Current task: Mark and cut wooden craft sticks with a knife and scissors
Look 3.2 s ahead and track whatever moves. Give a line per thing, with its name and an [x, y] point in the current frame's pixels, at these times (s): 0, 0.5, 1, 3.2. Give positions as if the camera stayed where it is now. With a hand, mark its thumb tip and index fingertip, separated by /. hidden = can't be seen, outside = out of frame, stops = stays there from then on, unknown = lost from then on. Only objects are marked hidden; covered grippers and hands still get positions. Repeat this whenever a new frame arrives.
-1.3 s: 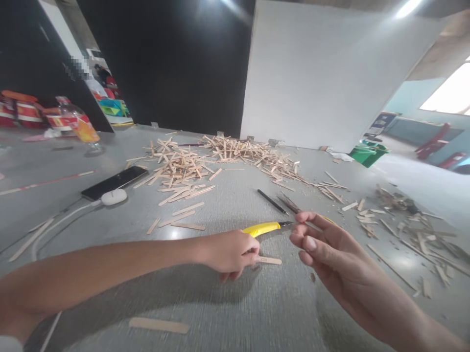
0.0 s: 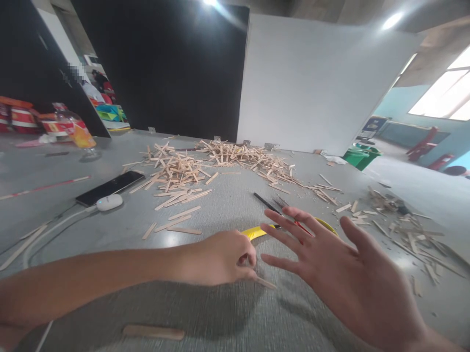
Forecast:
left hand: [258, 277]/[250, 275] [281, 281]/[285, 294] outside/[256, 307] unknown
right hand: [338, 209]/[293, 211] [377, 221]/[291, 202] [381, 276]/[287, 217] [352, 210]/[281, 201]

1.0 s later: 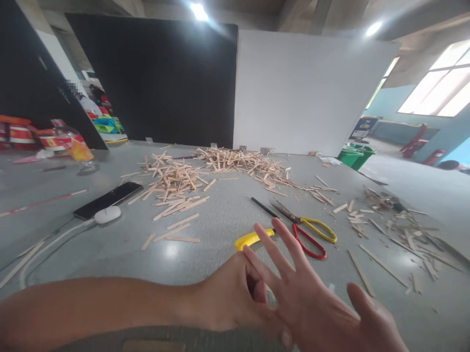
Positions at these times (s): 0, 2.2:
right hand: [367, 275]/[280, 222] [342, 212]/[276, 206]

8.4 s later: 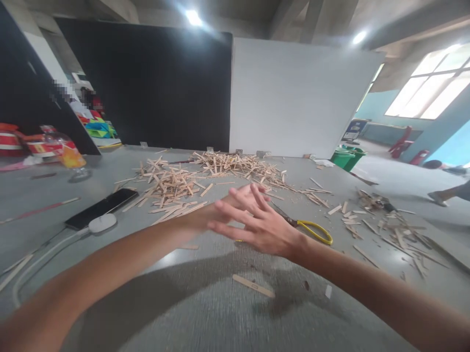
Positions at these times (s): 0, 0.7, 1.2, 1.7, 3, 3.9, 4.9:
yellow utility knife: hidden [257, 240] [313, 233] [300, 261] [285, 277] [286, 287] [290, 272]
marked wooden craft stick: [253, 286] [257, 286] [248, 266] [251, 263] [256, 272] [254, 271] [257, 268]
left hand: [262, 198]/[261, 200] [246, 275]/[246, 281] [244, 269]/[245, 273] [247, 265]/[240, 272] [248, 273]/[243, 283] [254, 280]/[243, 283] [255, 276]/[244, 281]
right hand: [240, 227]/[205, 232] [263, 246]/[259, 238] [290, 236]/[290, 226] [296, 248]/[288, 242] [286, 283]/[287, 291] [292, 294]/[276, 278] [289, 278]/[297, 283]

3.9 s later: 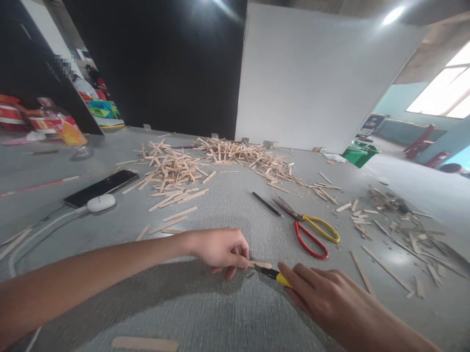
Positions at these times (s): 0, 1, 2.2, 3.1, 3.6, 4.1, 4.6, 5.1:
yellow utility knife: [286, 282] [292, 267] [278, 272] [278, 264] [275, 264] [276, 263] [300, 272] [292, 271]
marked wooden craft stick: [254, 264] [258, 261] [257, 262] [255, 262] [255, 262] [255, 259] [266, 241] [262, 237]
left hand: [253, 272]/[242, 274] [254, 268]/[242, 272] [250, 267]/[241, 272] [249, 268]/[240, 273] [249, 269]/[240, 273] [252, 264]/[242, 270] [257, 245]/[256, 259] [251, 245]/[254, 255]
right hand: [293, 290]/[276, 271] [291, 273]/[298, 279] [303, 275]/[300, 283] [303, 269]/[298, 281] [300, 266]/[297, 279] [300, 269]/[294, 277] [299, 277]/[301, 274] [288, 281]/[297, 293]

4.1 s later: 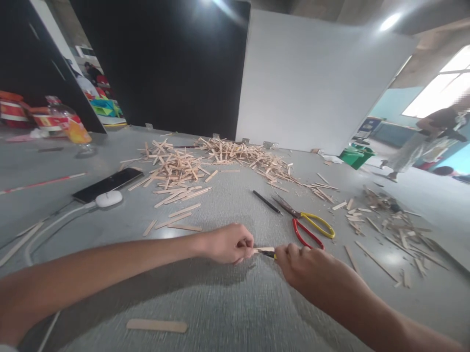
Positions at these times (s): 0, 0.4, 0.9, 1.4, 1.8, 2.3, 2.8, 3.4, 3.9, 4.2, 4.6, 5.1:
yellow utility knife: [276, 255] [299, 262] [291, 262] [297, 255] [298, 254] [290, 251] [291, 244] [295, 251] [296, 252] [295, 261] stops
marked wooden craft stick: [258, 249] [268, 234] [265, 230] [267, 234] [266, 235] [262, 227] [260, 231] [264, 238] [265, 240] stops
left hand: [254, 255]/[245, 261] [259, 238]/[257, 251] [253, 238]/[256, 247] [254, 243]/[258, 251] [255, 248]/[259, 253] [256, 239]/[262, 218] [255, 246]/[266, 222] [256, 254]/[269, 230] [254, 257]/[270, 233] stops
right hand: [299, 260]/[292, 268] [298, 266]/[300, 264] [287, 270]/[295, 281] [287, 276]/[292, 274] [287, 267]/[297, 274] [285, 258]/[297, 262] [290, 252]/[299, 249] [291, 253]/[307, 257] [292, 258]/[306, 256] [295, 258]/[308, 262] [292, 258]/[306, 263] [292, 261]/[305, 266]

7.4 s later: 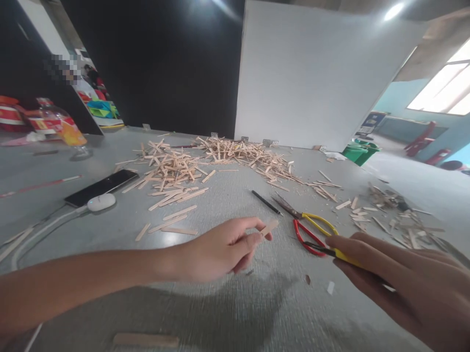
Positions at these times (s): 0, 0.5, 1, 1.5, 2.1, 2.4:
yellow utility knife: [344, 256] [326, 262] [310, 268] [288, 271] stops
marked wooden craft stick: [263, 233] [278, 258] [266, 249] [259, 260] stops
left hand: [269, 235]/[269, 247] [276, 260]/[286, 262] [266, 253]/[253, 274] [256, 259]/[244, 275] stops

